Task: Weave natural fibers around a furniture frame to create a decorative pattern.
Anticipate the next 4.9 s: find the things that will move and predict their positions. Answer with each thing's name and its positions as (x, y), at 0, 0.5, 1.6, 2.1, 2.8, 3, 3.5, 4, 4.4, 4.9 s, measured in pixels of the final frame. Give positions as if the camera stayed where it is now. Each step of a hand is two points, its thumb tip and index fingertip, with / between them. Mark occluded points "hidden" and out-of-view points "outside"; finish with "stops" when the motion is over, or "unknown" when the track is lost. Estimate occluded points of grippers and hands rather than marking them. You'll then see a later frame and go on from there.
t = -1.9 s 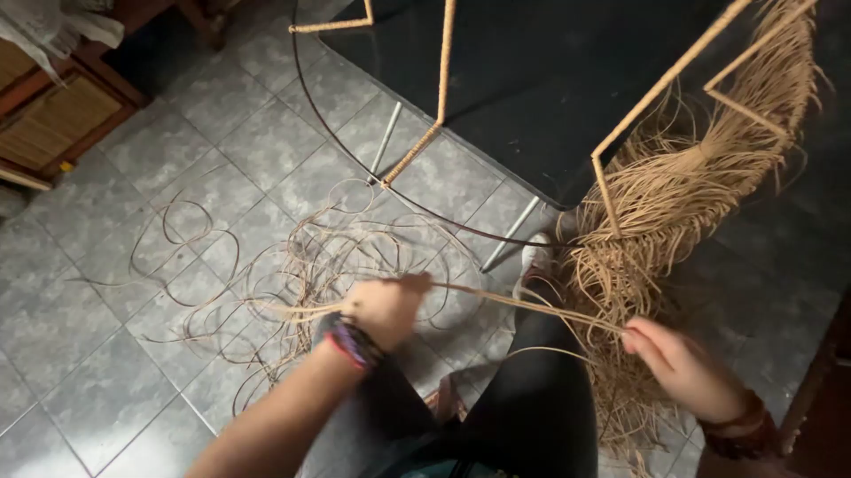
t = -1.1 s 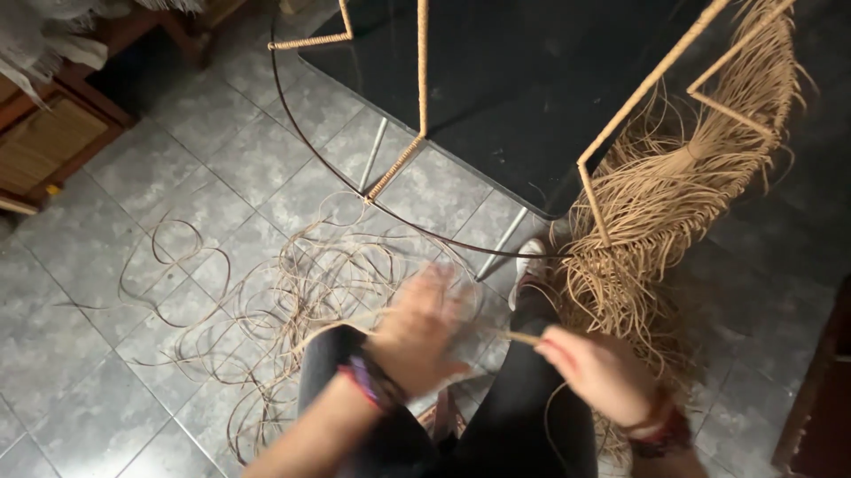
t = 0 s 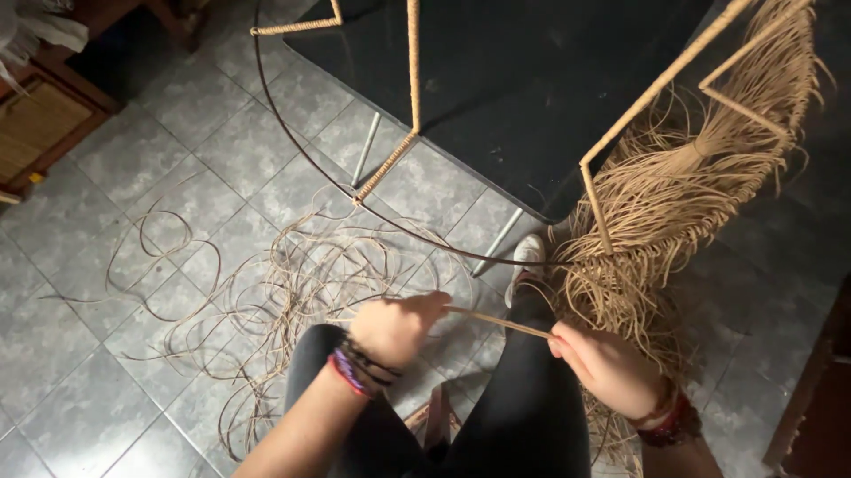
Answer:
tan fiber strand: (492, 320) (480, 298) (453, 247) (441, 255) (509, 288) (498, 276) (493, 282) (498, 286) (496, 281) (489, 280)
left hand: (443, 319)/(447, 299) (434, 298)/(435, 277) (487, 269)/(491, 236) (518, 320)/(514, 313) (513, 255)/(506, 250) (511, 326)/(502, 312) (501, 317)/(491, 293) (508, 388)/(495, 407) (510, 296)/(509, 323) (504, 292)/(502, 295)
right hand: (553, 351)/(558, 351) (530, 313)/(540, 317) (505, 246)/(509, 247) (525, 317)/(514, 307) (510, 294)/(509, 289) (507, 298)/(502, 302) (500, 290)/(505, 291) (506, 287)/(502, 293) stops

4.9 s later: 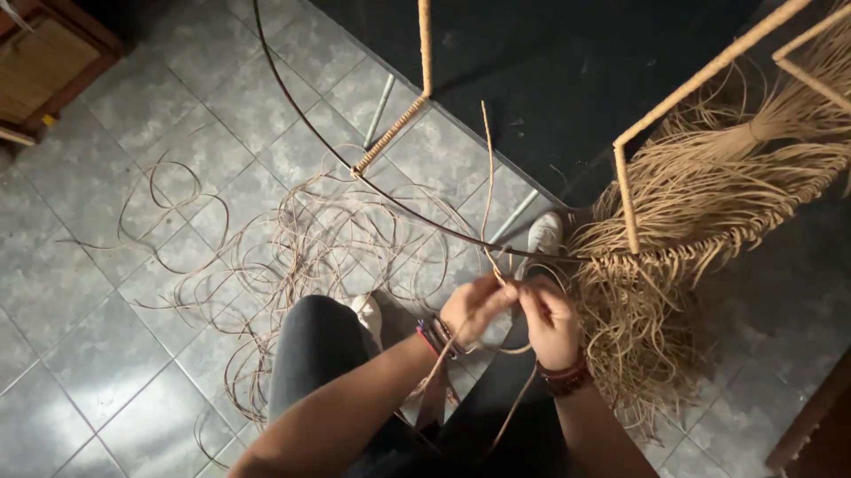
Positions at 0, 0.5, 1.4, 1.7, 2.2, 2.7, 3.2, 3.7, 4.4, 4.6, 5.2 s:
tan fiber strand: (503, 276) (502, 266) (505, 287) (511, 293) (517, 284) (519, 275) (517, 276) (503, 278) (546, 283) (554, 285) hidden
left hand: (518, 291)/(515, 291) (499, 287)/(507, 287) (504, 298)/(499, 293) (493, 299)/(486, 288) (525, 309)/(512, 277) (516, 223)/(497, 224) (499, 207)/(495, 213) (509, 326)/(498, 327) (505, 342)/(516, 305) (545, 362)/(562, 333) (393, 279)/(395, 272)
right hand: (524, 284)/(512, 290) (513, 292)/(510, 285) (510, 295)/(506, 291) (530, 294)/(519, 291) (526, 292)/(513, 294) (526, 300)/(521, 292) (521, 309)/(519, 305) (514, 292)/(511, 268) (586, 279)/(584, 264) (570, 307)/(581, 288) (378, 289)/(375, 274)

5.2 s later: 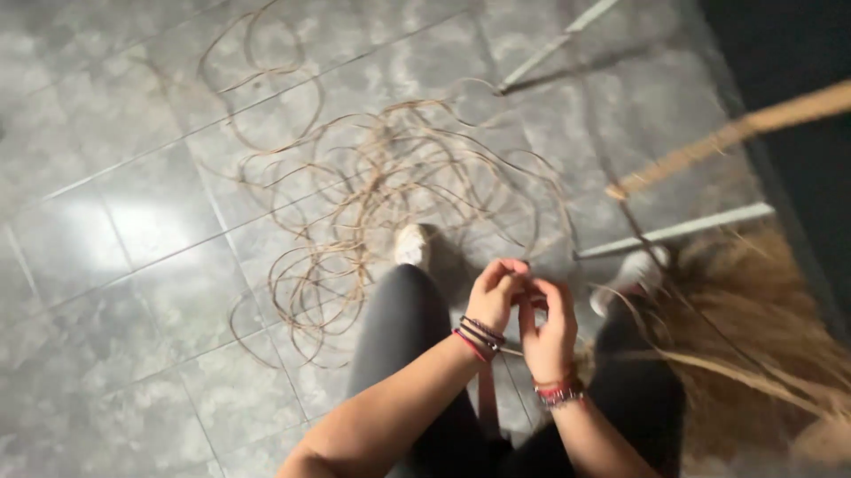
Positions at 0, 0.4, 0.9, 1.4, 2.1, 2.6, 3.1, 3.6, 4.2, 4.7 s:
tan fiber strand: hidden hidden hidden (387, 214) (381, 252) (469, 328) (531, 338) (593, 400) (621, 370) (628, 429)
left hand: (520, 276)/(524, 269) (400, 205)/(399, 205) (438, 207)/(436, 200) (361, 201)/(357, 206) (485, 360)/(491, 325) (353, 223)/(367, 237) (534, 407)/(563, 371) (579, 427)/(564, 433) (606, 391)/(598, 422) (638, 354)/(649, 390)
right hand: (526, 297)/(532, 281) (444, 196)/(444, 185) (445, 199)/(446, 190) (392, 168)/(382, 180) (387, 274)/(399, 273) (548, 374)/(541, 380) (540, 336)/(525, 330) (610, 365)/(571, 338) (682, 427)/(633, 393) (655, 445)/(612, 436)

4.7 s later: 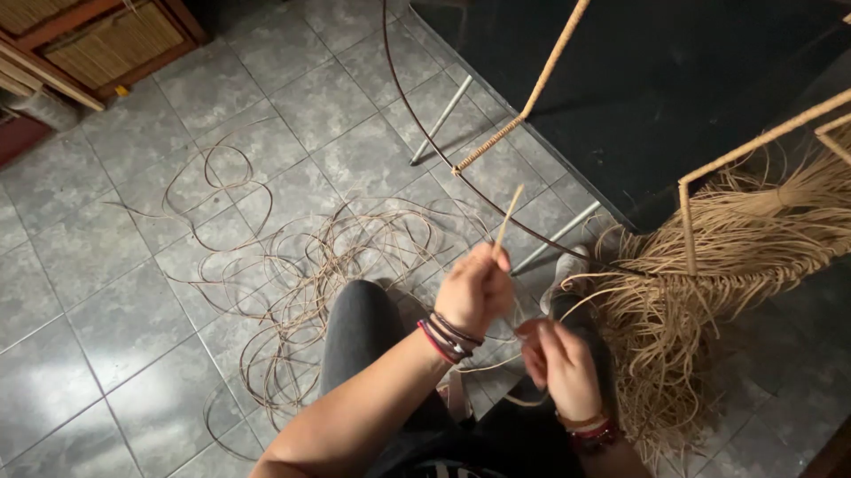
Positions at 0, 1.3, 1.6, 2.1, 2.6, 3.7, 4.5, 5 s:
tan fiber strand: (513, 312) (563, 294) (579, 310) (580, 306) (590, 315) (578, 315) (547, 285) (545, 282)
left hand: (492, 250)/(504, 268) (526, 243)/(555, 252) (514, 319)/(518, 317) (465, 280)/(476, 273) (504, 306)/(513, 295) (518, 301)/(509, 302) (485, 248)/(479, 246) (484, 245)/(484, 238)
right hand: (541, 325)/(518, 334) (598, 335)/(585, 313) (630, 340)/(619, 352) (680, 375)/(667, 377) (658, 357)/(654, 355) (636, 348)/(630, 351) (624, 336)/(609, 327) (611, 334)/(611, 332)

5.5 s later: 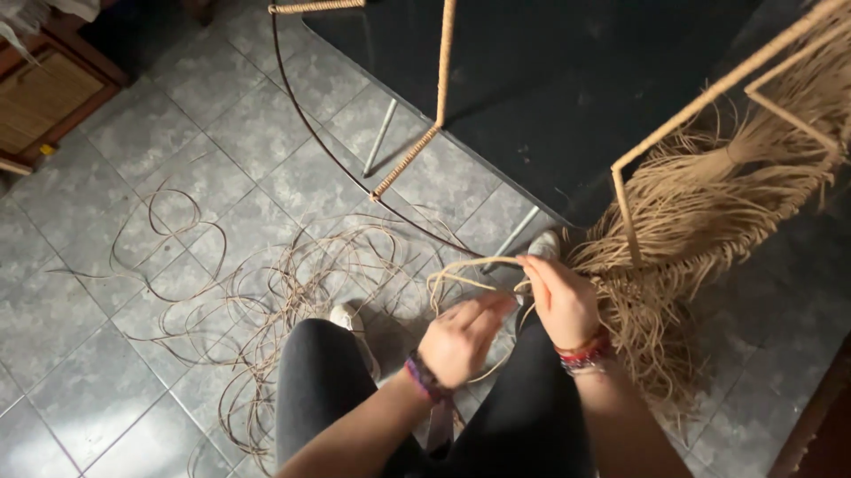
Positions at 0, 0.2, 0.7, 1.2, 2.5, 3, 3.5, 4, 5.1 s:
tan fiber strand: (485, 263) (471, 253) (517, 288) (530, 278) (505, 291) (508, 291) (504, 288) (502, 286) (504, 301)
left hand: (508, 322)/(513, 314) (478, 287)/(493, 278) (500, 320)/(494, 321) (532, 263)/(522, 255) (504, 390)/(499, 399) (485, 402)/(475, 406) (480, 387)/(480, 385) (504, 326)/(501, 286) (487, 201)/(492, 204)
right hand: (525, 266)/(517, 256) (522, 248)/(513, 241) (518, 309)/(520, 282) (533, 278)/(532, 274) (509, 296)/(502, 292) (511, 299)/(503, 296) (507, 294)/(503, 289) (510, 302)/(501, 300) (510, 318)/(508, 320)

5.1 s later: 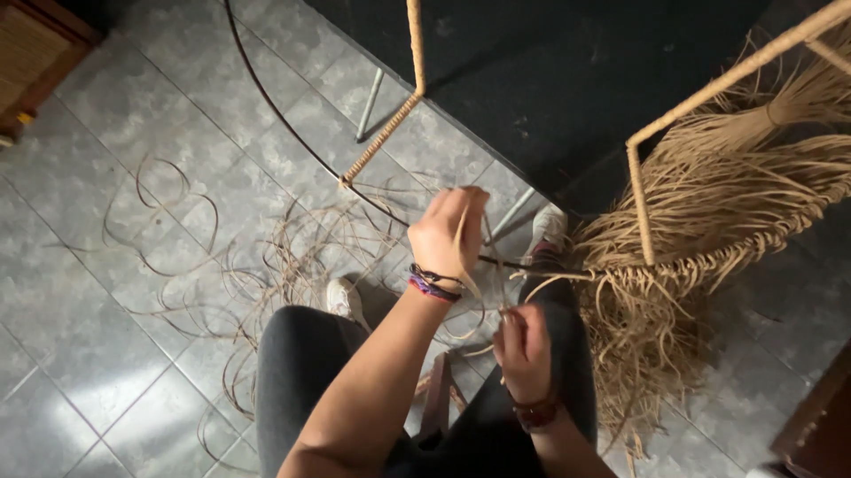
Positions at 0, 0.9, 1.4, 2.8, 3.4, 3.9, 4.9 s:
tan fiber strand: (499, 305) (506, 285) (615, 272) hidden hidden hidden hidden
tan fiber strand: hidden hidden hidden (297, 240) (290, 247) (193, 265) (265, 285)
left hand: (477, 196)/(485, 198) (479, 274)/(489, 261) (633, 298)/(636, 259) (287, 253)/(293, 248) (276, 262)/(301, 257) (197, 260)/(203, 265) (333, 376)/(335, 334)
right hand: (507, 318)/(505, 320) (496, 295)/(491, 303) (575, 322)/(590, 301) (326, 236)/(331, 235) (289, 238)/(285, 241) (272, 277)/(272, 265) (265, 297)/(261, 312)

